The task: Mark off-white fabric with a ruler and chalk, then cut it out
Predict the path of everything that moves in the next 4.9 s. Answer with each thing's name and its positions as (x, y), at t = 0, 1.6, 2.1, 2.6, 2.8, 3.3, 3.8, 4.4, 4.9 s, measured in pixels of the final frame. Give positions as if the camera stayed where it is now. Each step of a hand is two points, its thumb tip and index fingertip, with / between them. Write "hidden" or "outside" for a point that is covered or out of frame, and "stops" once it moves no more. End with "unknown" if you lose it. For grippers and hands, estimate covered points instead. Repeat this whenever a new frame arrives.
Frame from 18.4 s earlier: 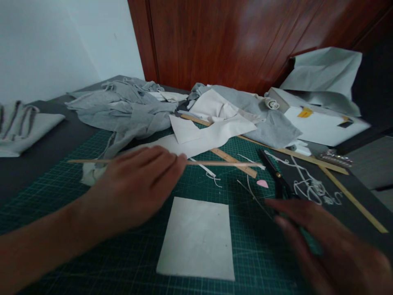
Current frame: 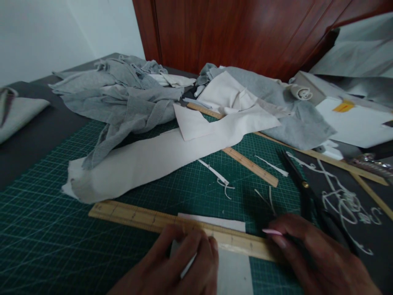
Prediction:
wooden ruler: (190, 232) outside outside outside outside outside outside outside outside
pink tailor's chalk: (272, 232) outside outside (288, 271) (287, 268) (281, 248) outside outside outside
off-white fabric square: (221, 262) outside (210, 274) (220, 292) stops
left hand: (203, 274)/(215, 255) (139, 232)/(155, 242) unknown
right hand: (280, 237)/(269, 232) outside outside/(233, 286) (294, 278)/(275, 258) (291, 276)/(271, 252) (286, 254)/(271, 246) outside outside outside

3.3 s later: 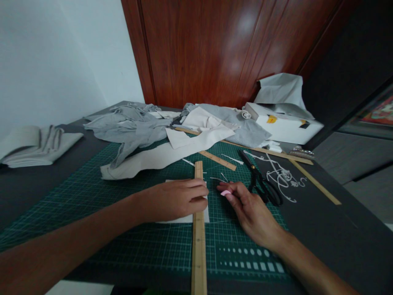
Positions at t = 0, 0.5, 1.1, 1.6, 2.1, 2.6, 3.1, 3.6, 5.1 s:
pink tailor's chalk: (225, 193) (225, 213) (218, 229) (225, 212) (224, 209) (228, 201) (229, 200) (229, 199) (210, 180)
left hand: (202, 205)/(200, 209) (198, 223)/(209, 208) (197, 229)/(204, 200) (198, 230)/(206, 202) (200, 229)/(207, 202) (199, 230)/(207, 201) (199, 229)/(206, 201) (199, 230)/(207, 202) (202, 230)/(209, 203)
right hand: (227, 194)/(221, 194) (226, 216)/(216, 209) (220, 232)/(207, 223) (226, 213)/(219, 212) (226, 211)/(218, 212) (229, 202)/(223, 208) (229, 200)/(225, 205) (231, 200)/(226, 202) (205, 181)/(207, 179)

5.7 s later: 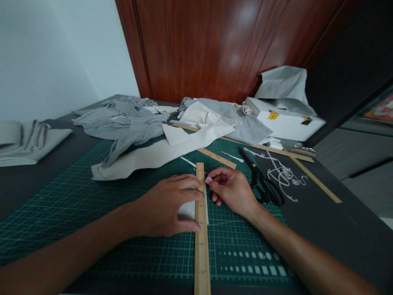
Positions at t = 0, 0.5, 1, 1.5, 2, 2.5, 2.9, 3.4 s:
pink tailor's chalk: (209, 179) (208, 179) (208, 180) (208, 185) (208, 197) (210, 213) (211, 227) (232, 209)
left hand: (201, 234)/(208, 205) (200, 234)/(208, 204) (201, 233)/(208, 204) (201, 235)/(209, 207) (201, 235)/(209, 204) (200, 235)/(206, 207) (200, 236)/(206, 205) (178, 188)/(205, 192)
right hand: (204, 182)/(207, 180) (204, 182)/(207, 180) (205, 184)/(208, 182) (204, 188)/(208, 187) (203, 201)/(206, 200) (204, 218)/(208, 221) (202, 235)/(207, 235) (232, 210)/(233, 211)

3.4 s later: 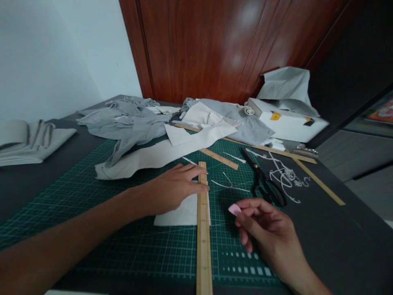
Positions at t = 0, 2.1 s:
pink tailor's chalk: (235, 210) (188, 239)
off-white fabric square: (185, 209) (176, 205)
right hand: (235, 211)/(235, 211) (200, 239)/(184, 236)

